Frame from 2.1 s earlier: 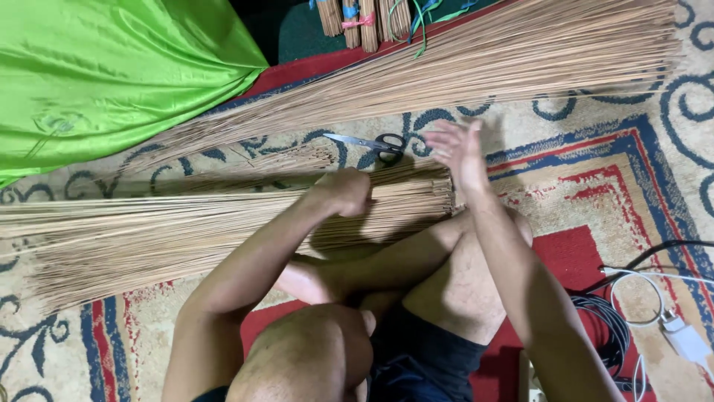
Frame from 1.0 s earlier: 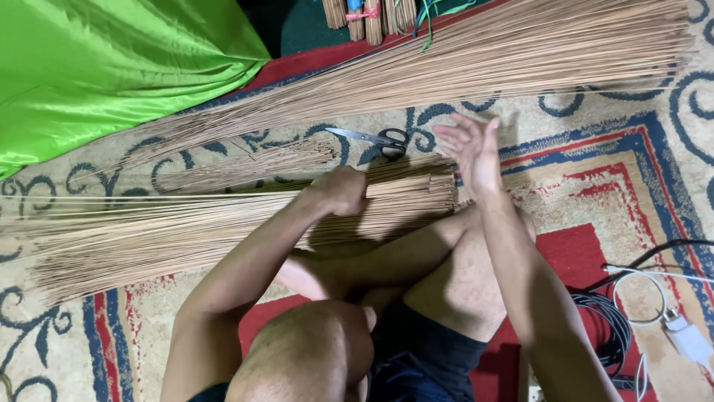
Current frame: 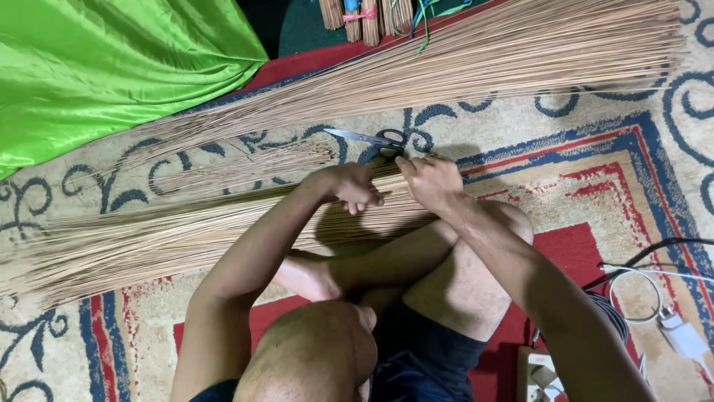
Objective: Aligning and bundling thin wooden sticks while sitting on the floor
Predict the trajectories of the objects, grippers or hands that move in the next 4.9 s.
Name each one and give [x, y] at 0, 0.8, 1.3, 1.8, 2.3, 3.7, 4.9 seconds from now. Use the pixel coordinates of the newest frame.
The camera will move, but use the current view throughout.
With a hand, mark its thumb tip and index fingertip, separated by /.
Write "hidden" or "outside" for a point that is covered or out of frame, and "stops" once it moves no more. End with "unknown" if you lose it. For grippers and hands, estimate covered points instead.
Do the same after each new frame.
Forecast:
bundle of thin wooden sticks: [229, 218] [228, 217] [227, 196] [228, 216] [227, 207] [227, 213] [225, 218]
left hand: [381, 207]/[368, 207] [375, 210]/[362, 213] [353, 183]/[356, 191] [364, 200]/[358, 201] [362, 200]/[356, 195] [365, 201]/[357, 199] [374, 206]/[359, 195]
right hand: [409, 168]/[400, 164] [407, 190]/[419, 182] [411, 193]/[416, 187] [412, 182]/[414, 173] [471, 119]/[419, 125] [401, 184]/[410, 168] [408, 195]/[409, 186]

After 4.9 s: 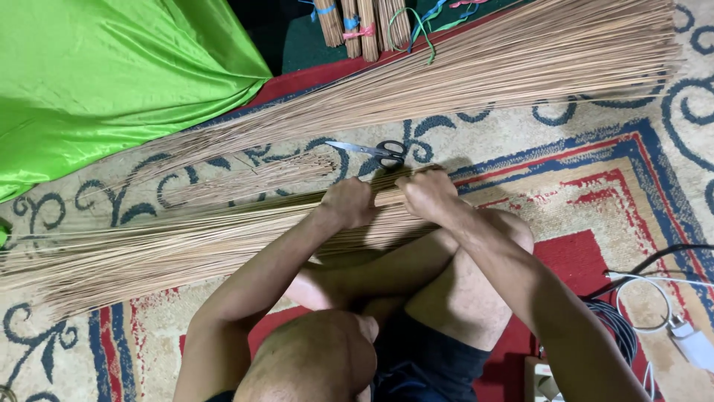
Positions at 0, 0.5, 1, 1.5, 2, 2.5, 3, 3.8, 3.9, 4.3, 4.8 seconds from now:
bundle of thin wooden sticks: [229, 230] [229, 235] [219, 244] [218, 245] [217, 246] [219, 244] [226, 240] [218, 261] [222, 270] [274, 257] [281, 259]
single thin wooden stick: hidden hidden hidden hidden hidden [385, 181] [384, 171] [394, 174] [391, 183] [377, 198] [378, 201]
left hand: [374, 217]/[360, 206] [365, 215]/[357, 209] [352, 201]/[342, 199] [349, 203]/[340, 203] [347, 204]/[339, 202] [352, 197]/[342, 192] [365, 181]/[350, 181] [383, 189]/[363, 205] [383, 189]/[361, 210] [378, 194]/[359, 207] [382, 202]/[367, 212]
right hand: [409, 205]/[409, 197] [402, 206]/[399, 192] [447, 171]/[441, 165] [441, 172]/[438, 171] [438, 178]/[437, 177] [431, 176]/[427, 176] [437, 156]/[442, 145] [438, 156]/[447, 145] [433, 161]/[443, 150] [423, 165]/[431, 155] [416, 170]/[424, 161]

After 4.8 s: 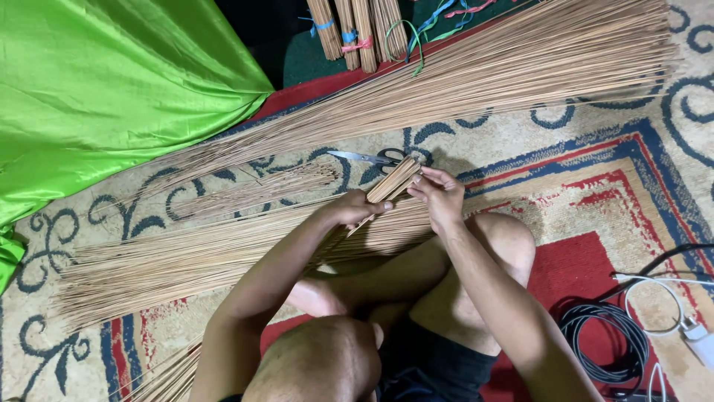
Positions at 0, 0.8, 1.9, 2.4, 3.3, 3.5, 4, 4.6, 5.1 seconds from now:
bundle of thin wooden sticks: [284, 268] [291, 268] [233, 235] [231, 244] [234, 231] [232, 228] [231, 245] [230, 244] [231, 218]
left hand: [383, 210]/[369, 220] [392, 224]/[372, 220] [370, 220]/[362, 220] [372, 229]/[362, 226] [365, 227]/[361, 224] [367, 222]/[364, 221] [370, 220]/[360, 226] [376, 229]/[364, 225] [358, 214]/[359, 217]
right hand: [416, 177]/[423, 168] [415, 177]/[422, 168] [486, 127]/[439, 126] [459, 146]/[415, 147] [397, 226]/[395, 175] [404, 229]/[407, 216] [403, 208]/[400, 194] [408, 216]/[414, 208] [410, 222]/[416, 212]

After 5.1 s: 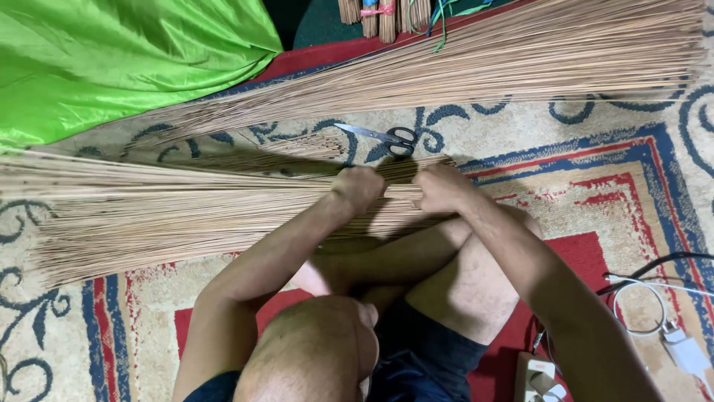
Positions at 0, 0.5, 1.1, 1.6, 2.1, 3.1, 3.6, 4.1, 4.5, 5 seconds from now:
bundle of thin wooden sticks: [229, 185] [227, 213] [227, 202] [226, 212] [229, 221] [226, 219] [234, 215] [232, 217] [259, 249] [270, 253]
single thin wooden stick: hidden hidden hidden hidden hidden [391, 183] [401, 163] [403, 176] [383, 200] [390, 189]
left hand: [362, 193]/[362, 197] [366, 202]/[364, 210] [364, 197]/[359, 193] [359, 203]/[352, 197] [359, 202]/[351, 199] [349, 194]/[345, 192] [362, 182]/[356, 178] [371, 198]/[361, 194] [379, 191]/[364, 204] [388, 196]/[368, 201]
right hand: [416, 207]/[423, 197] [419, 188]/[416, 176] [466, 128]/[418, 135] [434, 153]/[433, 153] [435, 183]/[436, 175] [431, 183]/[429, 183] [442, 149]/[451, 143] [445, 159]/[457, 142] [429, 164]/[441, 152] [427, 162]/[439, 149]

